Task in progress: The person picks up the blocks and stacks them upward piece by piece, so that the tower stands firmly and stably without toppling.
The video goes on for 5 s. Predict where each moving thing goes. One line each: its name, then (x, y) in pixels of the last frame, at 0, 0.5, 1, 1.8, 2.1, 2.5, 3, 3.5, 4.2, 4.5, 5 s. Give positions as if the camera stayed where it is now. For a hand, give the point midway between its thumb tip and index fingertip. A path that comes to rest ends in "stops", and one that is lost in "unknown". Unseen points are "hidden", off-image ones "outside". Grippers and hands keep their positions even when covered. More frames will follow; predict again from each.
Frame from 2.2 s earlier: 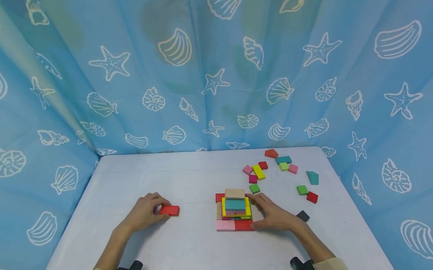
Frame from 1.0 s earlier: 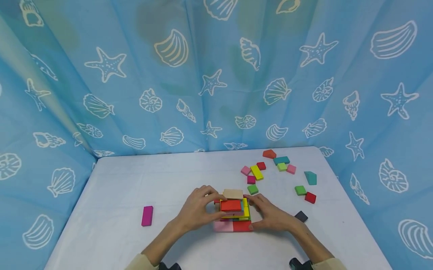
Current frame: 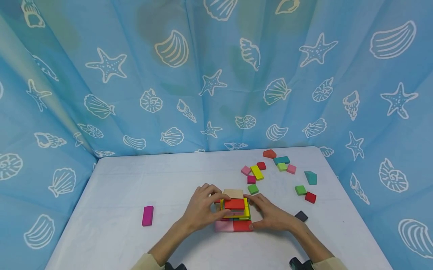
magenta rectangular block: (147, 216) (147, 216) (147, 216) (164, 203) (199, 189) (231, 190) (234, 192) stops
left hand: (233, 203) (205, 201) (159, 213) (170, 201) (201, 189) (232, 187) (236, 190) (235, 191) (224, 197) (222, 209) (223, 209)
right hand: (248, 208) (248, 208) (248, 209) (248, 209) (248, 208) (248, 208) (248, 208) (248, 208) (248, 208) (248, 208) (280, 206)

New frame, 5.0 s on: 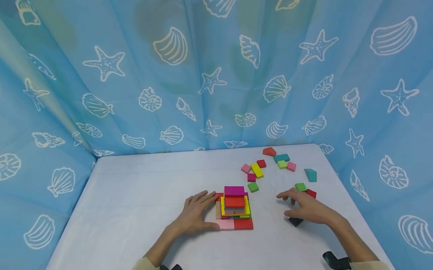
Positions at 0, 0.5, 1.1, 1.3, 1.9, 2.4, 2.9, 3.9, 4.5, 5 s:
dark brown rectangular block: (296, 221) (293, 214) (249, 204) (241, 204) (237, 200) stops
green square block: (253, 187) (253, 187) (253, 187) (253, 187) (253, 187) (253, 187) (253, 187) (245, 181) (240, 188) (239, 188)
right hand: (280, 204) (293, 212) (253, 203) (246, 204) (241, 202) (241, 201) (257, 188) (245, 182) (240, 187) (240, 187)

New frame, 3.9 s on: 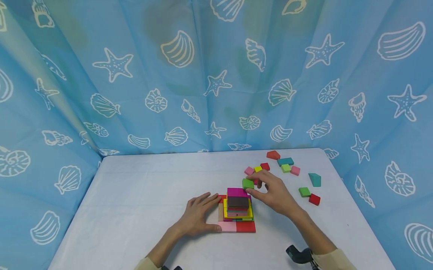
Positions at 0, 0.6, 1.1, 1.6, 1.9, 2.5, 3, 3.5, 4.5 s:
green square block: (248, 183) (243, 190) stops
deep pink square block: (256, 181) (256, 181) (256, 181) (256, 181) (254, 181) (251, 178) (234, 182) (232, 188) (232, 190)
right hand: (249, 184) (243, 190) (243, 189) (256, 180) (257, 181) (252, 178) (235, 181) (233, 188) (235, 186)

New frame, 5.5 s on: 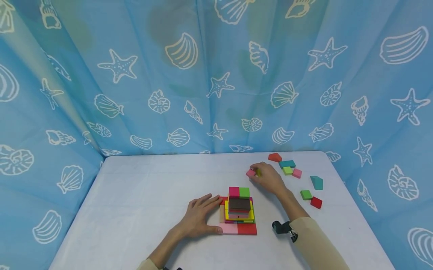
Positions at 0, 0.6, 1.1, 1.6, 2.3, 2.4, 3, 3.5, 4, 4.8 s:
light pink square block: (251, 173) (250, 169) (248, 186) (248, 203) (246, 203) stops
right hand: (252, 171) (251, 168) (249, 186) (249, 203) (247, 204) (247, 204) (243, 203) (244, 206) (257, 184) (268, 169)

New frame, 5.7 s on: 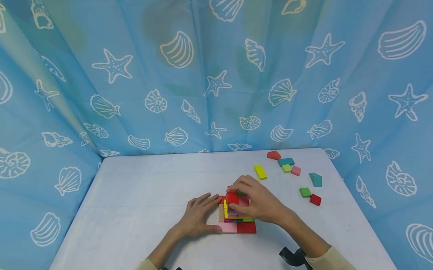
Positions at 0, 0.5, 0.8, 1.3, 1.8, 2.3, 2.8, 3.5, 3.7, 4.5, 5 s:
light pink square block: (296, 171) (296, 171) (296, 171) (296, 171) (296, 171) (296, 171) (296, 171) (287, 166) (266, 170) (244, 188) (243, 188)
right hand: (233, 198) (231, 202) (231, 202) (231, 203) (231, 202) (244, 189) (293, 170) (286, 166) (267, 171) (245, 188) (245, 187)

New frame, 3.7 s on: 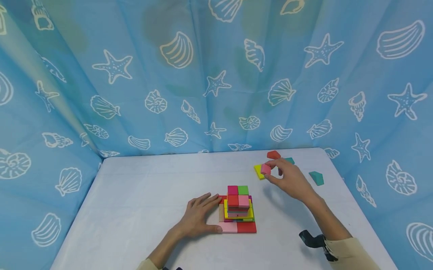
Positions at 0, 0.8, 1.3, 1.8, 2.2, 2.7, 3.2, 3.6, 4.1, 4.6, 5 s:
light pink square block: (266, 170) (243, 187) stops
lime green square block: (286, 168) (286, 168) (286, 168) (285, 168) (285, 168) (286, 169) (251, 168) (233, 187) stops
right hand: (267, 170) (245, 188) (245, 187) (270, 172) (281, 168) (284, 166) (251, 168) (234, 187) (233, 189) (234, 188) (269, 177)

